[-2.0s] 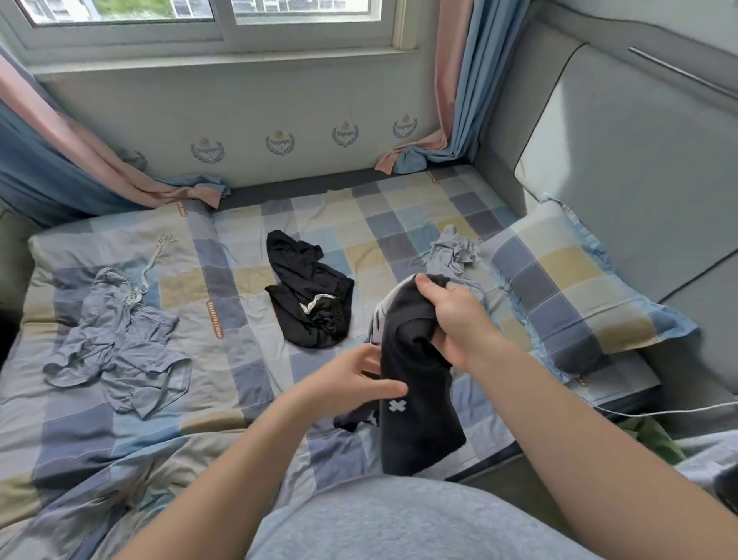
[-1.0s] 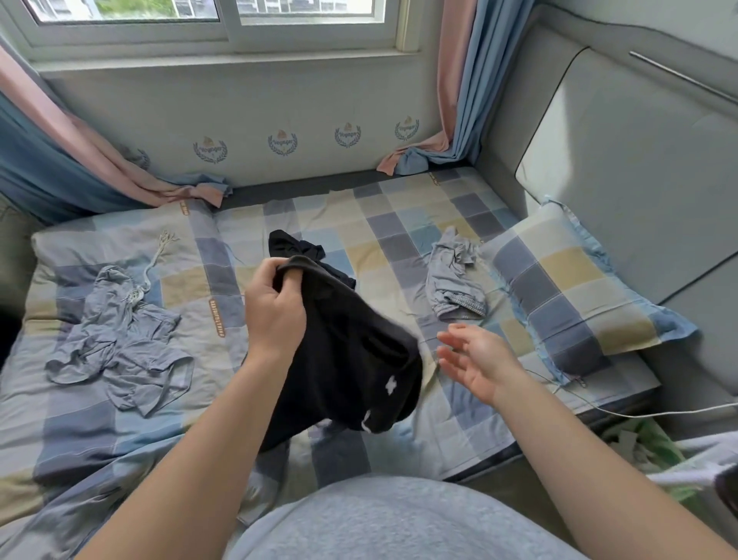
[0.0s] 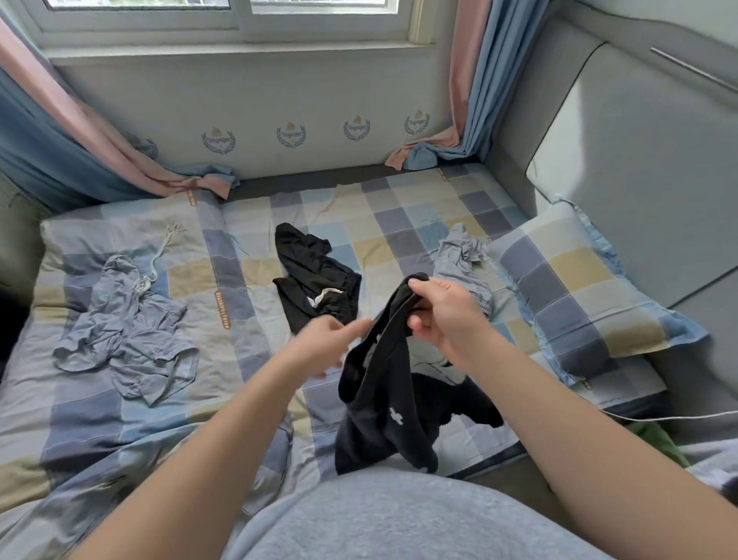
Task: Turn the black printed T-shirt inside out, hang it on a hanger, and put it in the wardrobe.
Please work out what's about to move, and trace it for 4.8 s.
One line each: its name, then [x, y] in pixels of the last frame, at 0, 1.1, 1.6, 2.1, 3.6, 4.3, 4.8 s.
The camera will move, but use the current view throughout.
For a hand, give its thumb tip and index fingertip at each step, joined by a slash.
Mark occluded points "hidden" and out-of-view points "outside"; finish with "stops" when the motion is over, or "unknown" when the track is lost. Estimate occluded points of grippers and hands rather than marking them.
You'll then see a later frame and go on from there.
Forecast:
black printed T-shirt: [392, 393] [359, 375] [371, 374] [443, 400] hidden hidden hidden
left hand: [370, 316]/[347, 344] [391, 300]/[406, 303] [278, 321]/[308, 309] [402, 377]/[413, 369] unknown
right hand: [407, 285]/[404, 296] [384, 334]/[379, 325] [472, 313]/[454, 303] [507, 335]/[494, 334] unknown

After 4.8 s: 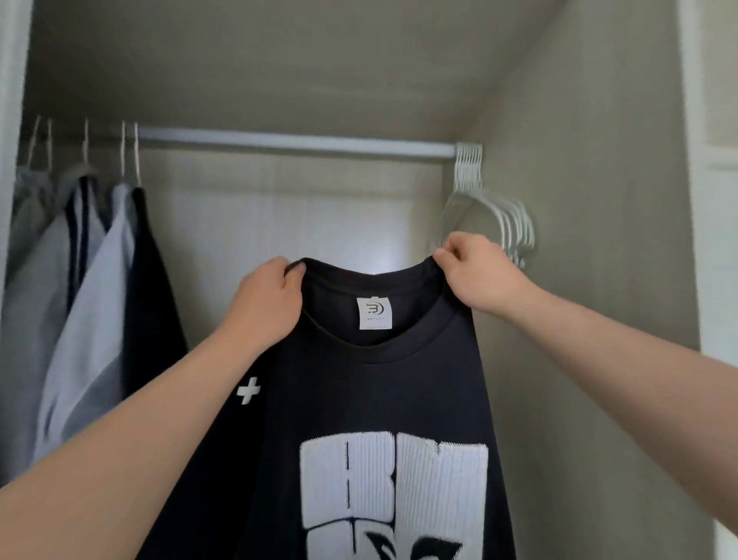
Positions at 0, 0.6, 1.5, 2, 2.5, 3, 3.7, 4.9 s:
black printed T-shirt: [357, 427] [353, 344] [339, 353] [335, 384] [265, 415] hidden hidden hidden
white wire hanger: hidden hidden [434, 205] [485, 282] [483, 236] hidden hidden hidden
left hand: [296, 260]/[289, 291] [358, 204]/[345, 224] [322, 208]/[315, 229] [320, 201]/[309, 229] outside unknown
right hand: [438, 248]/[450, 270] [485, 208]/[476, 189] [478, 206]/[468, 208] [479, 218]/[479, 232] [501, 150]/[504, 163] unknown

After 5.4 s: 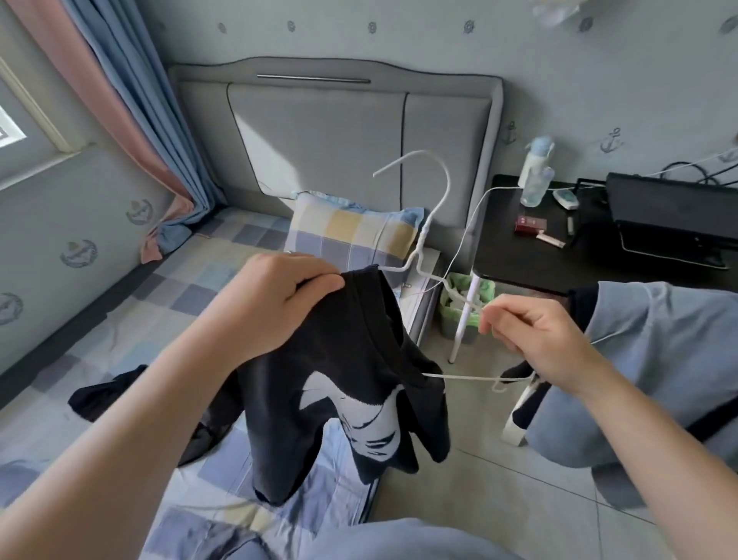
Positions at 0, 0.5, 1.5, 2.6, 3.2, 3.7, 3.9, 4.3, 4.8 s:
black printed T-shirt: [340, 387] [341, 426] [339, 421] [364, 434] [396, 434] [388, 424] [374, 422] [382, 411] [375, 410]
white wire hanger: [404, 306] [389, 328] [332, 333] [380, 365] [418, 366] [415, 365] [402, 367] [397, 356] [403, 356]
left hand: [334, 274]/[342, 281] [352, 314]/[360, 323] [305, 319]/[319, 328] [366, 361]/[368, 377] [318, 351]/[319, 354] [313, 347]/[314, 350] [307, 345]/[307, 347] [306, 364]/[299, 340] [252, 351]/[273, 340]
right hand: [489, 306]/[482, 332] [459, 337]/[451, 321] [448, 396]/[453, 417] [391, 349]/[390, 357] [424, 340]/[449, 368] [420, 349]/[457, 370] [408, 356]/[437, 383] [405, 334]/[441, 364] [420, 339]/[457, 366]

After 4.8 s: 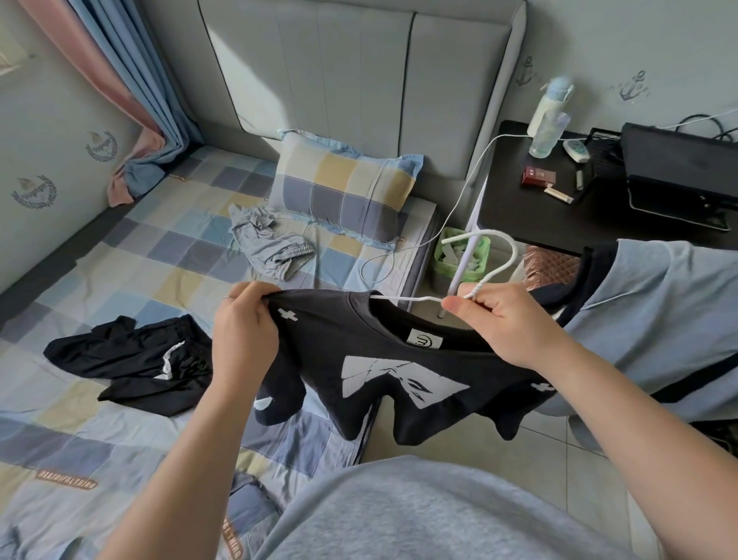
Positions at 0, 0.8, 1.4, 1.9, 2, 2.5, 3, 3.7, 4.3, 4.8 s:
black printed T-shirt: [392, 369] [401, 408] [397, 399] [405, 386] [390, 378] [360, 370] [388, 341] [492, 375] outside outside
white wire hanger: [427, 314] [416, 349] [419, 336] [416, 314] [408, 307] [366, 281] [362, 259] [519, 305] outside outside
left hand: [252, 305]/[275, 293] [358, 321]/[347, 354] [354, 321]/[351, 333] [329, 302]/[334, 296] [316, 292]/[323, 287] [275, 288]/[285, 277] [273, 281]/[282, 270] [431, 284]/[445, 290] outside outside
right hand: [447, 296]/[486, 326] [425, 325]/[459, 348] [423, 320]/[465, 348] [416, 296]/[442, 326] [432, 304]/[435, 302] [496, 328]/[487, 325] [501, 292]/[506, 289] [631, 351]/[621, 360] outside outside

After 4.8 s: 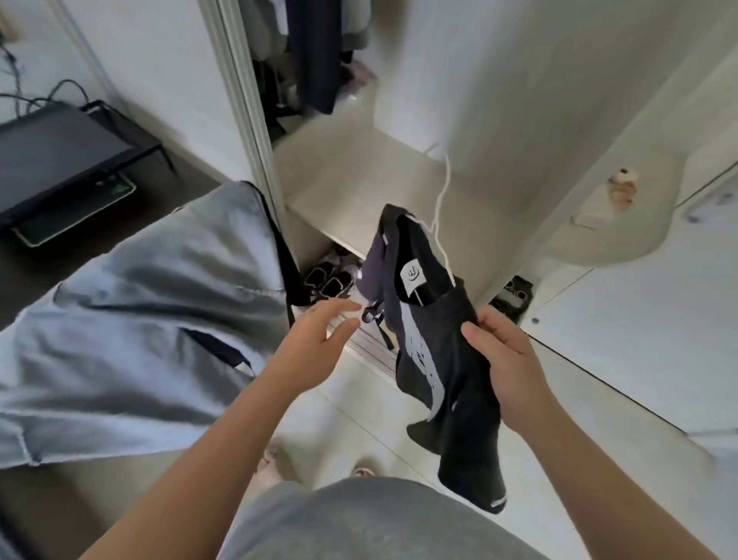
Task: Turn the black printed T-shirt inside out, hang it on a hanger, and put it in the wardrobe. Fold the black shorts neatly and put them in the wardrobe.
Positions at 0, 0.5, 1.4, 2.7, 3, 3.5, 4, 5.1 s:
black printed T-shirt: [438, 358] [320, 230] outside outside outside outside outside hidden
white wire hanger: [432, 254] [392, 84] outside hidden hidden hidden hidden hidden
left hand: [355, 317]/[362, 306] [318, 206]/[336, 201] outside outside outside outside outside unknown
right hand: [459, 327]/[455, 337] [382, 134]/[387, 140] outside unknown

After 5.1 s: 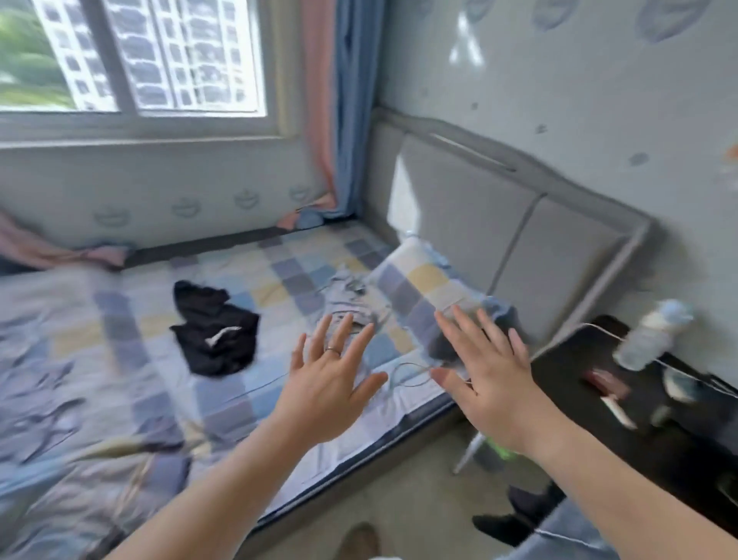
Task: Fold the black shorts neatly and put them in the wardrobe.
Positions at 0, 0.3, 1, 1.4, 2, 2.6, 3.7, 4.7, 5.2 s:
black shorts with white drawstring: [216, 331] [216, 331] [216, 331] [216, 331] [216, 331] [216, 333] [223, 332] [214, 325] [183, 333]
left hand: [383, 369]/[370, 319] [274, 352]/[260, 324] [209, 313]/[195, 306] [173, 325]/[164, 323] [186, 334]/[174, 327] [185, 336]/[173, 329] [186, 355]/[189, 362] [211, 300]/[201, 258] [156, 304]/[155, 303]
right hand: [438, 366]/[437, 310] [325, 336]/[327, 303] [257, 292]/[258, 274] [206, 302]/[209, 289] [186, 310]/[184, 299] [175, 295]/[177, 292] [243, 318]/[244, 325] [181, 251]/[175, 256] [175, 247]/[175, 251]

